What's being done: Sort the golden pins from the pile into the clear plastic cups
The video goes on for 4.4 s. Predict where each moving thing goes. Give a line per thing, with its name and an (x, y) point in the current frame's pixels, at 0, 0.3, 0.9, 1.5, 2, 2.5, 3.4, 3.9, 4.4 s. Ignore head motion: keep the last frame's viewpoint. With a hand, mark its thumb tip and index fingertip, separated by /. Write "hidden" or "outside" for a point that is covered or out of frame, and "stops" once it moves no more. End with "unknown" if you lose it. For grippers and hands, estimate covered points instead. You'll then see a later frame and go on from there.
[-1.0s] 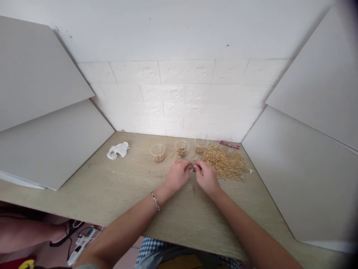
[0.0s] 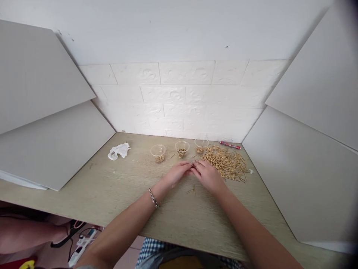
left hand: (194, 164)/(198, 167) (192, 161)/(194, 171) (197, 167)/(196, 172) (182, 152)/(184, 159) (182, 152)/(185, 159) (195, 166)/(195, 162) (182, 157)/(184, 155) (185, 156)/(186, 154) (188, 160)/(188, 158)
right hand: (193, 168)/(190, 165) (195, 166)/(192, 169) (195, 164)/(197, 173) (192, 170)/(195, 173) (193, 168)/(195, 173) (201, 158)/(202, 168) (201, 149)/(202, 144) stops

